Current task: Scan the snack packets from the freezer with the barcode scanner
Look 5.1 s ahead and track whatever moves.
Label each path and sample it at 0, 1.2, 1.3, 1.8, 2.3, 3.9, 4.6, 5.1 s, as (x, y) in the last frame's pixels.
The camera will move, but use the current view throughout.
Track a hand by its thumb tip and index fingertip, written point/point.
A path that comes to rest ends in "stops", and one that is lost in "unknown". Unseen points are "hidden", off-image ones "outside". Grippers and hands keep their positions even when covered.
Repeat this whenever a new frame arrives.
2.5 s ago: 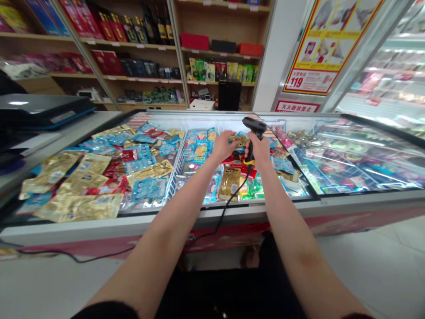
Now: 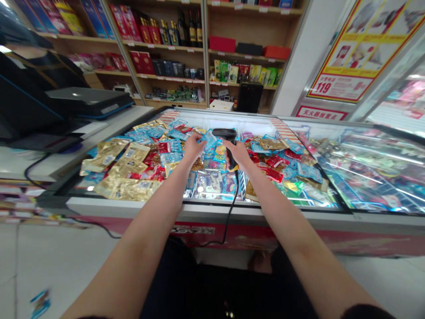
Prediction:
black and yellow barcode scanner: (228, 143) (227, 143) (228, 142) (228, 142) (227, 143) (236, 141) (284, 137) (271, 140)
small blue snack packet: (208, 140) (207, 136) (207, 136) (207, 136) (207, 136) hidden (270, 142) (260, 144)
right hand: (221, 141)/(227, 150) (222, 141)/(224, 147) (222, 141)/(224, 147) (221, 140)/(225, 147) (221, 140)/(224, 146) (230, 139)/(234, 147) (279, 129)/(280, 139) (266, 134)/(268, 142)

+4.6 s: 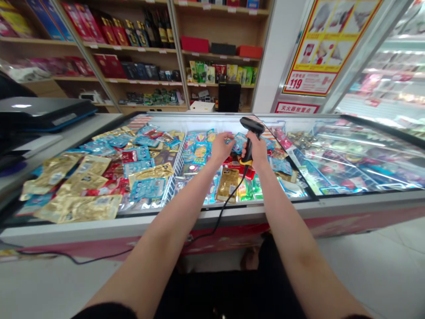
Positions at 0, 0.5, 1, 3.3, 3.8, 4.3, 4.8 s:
black and yellow barcode scanner: (251, 136) (239, 140) (199, 140) (198, 146) (198, 147) (204, 144) (235, 133)
small blue snack packet: (239, 142) (229, 144) hidden hidden hidden hidden hidden
small blue snack packet: hidden hidden (176, 149) (179, 142) (179, 143) (199, 142) (219, 141)
left hand: (232, 141)/(232, 139) (221, 144)/(221, 145) (181, 149)/(182, 148) (175, 147)/(171, 146) (176, 147)/(172, 147) unknown
right hand: (245, 128)/(249, 138) (234, 134)/(237, 141) (192, 139)/(198, 146) (192, 145)/(196, 152) (192, 146)/(196, 153) (198, 143)/(202, 149) (228, 126)/(232, 135)

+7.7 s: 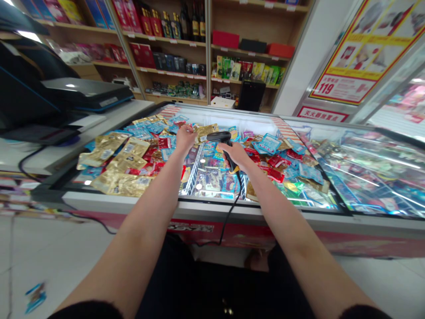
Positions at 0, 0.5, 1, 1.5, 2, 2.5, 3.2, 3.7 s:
black and yellow barcode scanner: (223, 144) (223, 144) (224, 144) (239, 143) (269, 143) (267, 142) (272, 140) (275, 139)
small blue snack packet: (240, 164) (240, 164) (240, 164) (240, 164) (240, 164) (246, 166) (255, 170) hidden
small gold snack packet: (206, 132) (205, 132) (205, 132) (217, 138) (241, 154) (250, 164) hidden hidden
pile of assorted snack packets: (278, 162) (278, 162) (278, 162) (278, 162) (278, 162) (278, 162) (281, 163) (287, 158)
left hand: (196, 135)/(192, 132) (195, 136)/(192, 132) (194, 135)/(191, 132) (216, 143)/(212, 133) (240, 148)/(233, 153) (248, 161)/(243, 161) (259, 179)/(249, 150) (261, 165)/(261, 145)
right hand: (217, 145)/(224, 153) (216, 145)/(225, 153) (217, 145)/(225, 153) (233, 142)/(237, 149) (264, 138)/(265, 144) (261, 138)/(263, 144) (267, 133)/(267, 142) (270, 130)/(269, 141)

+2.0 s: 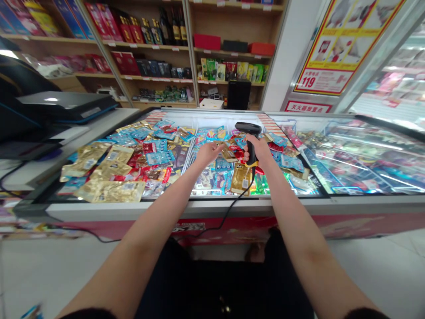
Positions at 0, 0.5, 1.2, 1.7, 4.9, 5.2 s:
black and yellow barcode scanner: (250, 138) (247, 138) (252, 135) (253, 134) (228, 143) (231, 143)
small blue snack packet: (224, 164) (229, 165) (237, 166) hidden hidden hidden
small gold snack packet: (226, 152) (236, 160) hidden hidden hidden hidden
pile of assorted snack packets: (267, 157) (267, 157) (266, 157) (273, 152) stops
large pile of gold, blue and red snack packets: (131, 160) (131, 160) (131, 160) (131, 160) (139, 167) (140, 164)
left hand: (224, 146)/(219, 151) (234, 158)/(229, 158) (245, 174)/(235, 147) (248, 161)/(246, 141) (180, 135)/(175, 135) (198, 145)/(197, 139)
right hand: (245, 134)/(246, 140) (241, 134)/(243, 140) (246, 129)/(247, 138) (248, 126)/(249, 137) (219, 144)/(227, 150) (223, 142)/(228, 148)

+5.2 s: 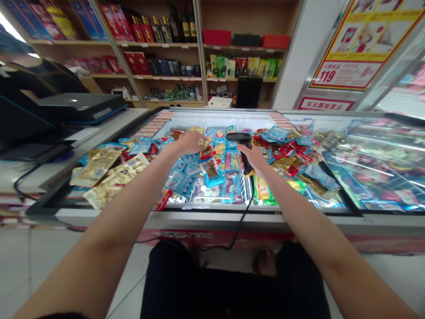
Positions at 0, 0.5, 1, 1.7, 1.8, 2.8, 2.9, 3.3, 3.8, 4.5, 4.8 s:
black and yellow barcode scanner: (242, 146) (243, 146) (248, 136) (243, 141) (243, 142) (245, 142) (250, 139) (269, 130) (264, 132) (237, 141) (232, 143)
blue snack packet with clear window: (212, 171) (216, 169) (220, 134) (219, 129) (218, 130) (218, 131) (220, 131) (246, 147) (247, 153) hidden hidden
left hand: (207, 148)/(206, 141) (207, 173)/(215, 161) (221, 136)/(213, 137) (218, 134)/(213, 134) (218, 135)/(213, 134) (220, 133)/(213, 133) (223, 132)/(215, 131) (245, 148)/(242, 134) (244, 151)/(245, 147) (202, 153)/(211, 147) (205, 157)/(211, 146)
right hand: (234, 146)/(239, 152) (236, 144)/(241, 149) (241, 133)/(245, 139) (235, 142)/(242, 149) (236, 143)/(243, 150) (238, 142)/(244, 148) (244, 138)/(249, 144) (263, 127)/(266, 133) (257, 129)/(261, 136) (228, 141)/(236, 147) (225, 142)/(231, 148)

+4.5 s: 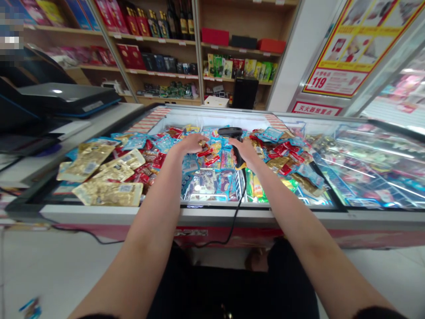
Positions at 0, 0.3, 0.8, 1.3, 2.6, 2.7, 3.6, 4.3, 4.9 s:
black and yellow barcode scanner: (234, 140) (229, 141) (235, 140) (237, 139) (238, 137) (238, 138) (240, 137) (241, 137) (272, 130)
small red snack packet: (205, 151) (209, 150) (208, 152) (219, 147) (217, 130) (216, 129) (214, 128) (215, 129) (245, 136)
left hand: (199, 151)/(208, 146) (201, 155)/(208, 145) (209, 147)/(210, 145) (218, 153)/(218, 148) (214, 137)/(215, 134) (213, 136)/(214, 133) (211, 135)/(213, 131) (212, 135)/(213, 132) (242, 139)/(240, 133)
right hand: (225, 139)/(233, 146) (222, 141)/(228, 146) (229, 138)/(234, 144) (230, 137)/(235, 143) (233, 136)/(236, 143) (232, 136)/(236, 143) (234, 135)/(238, 142) (234, 134)/(239, 141) (266, 123)/(268, 133)

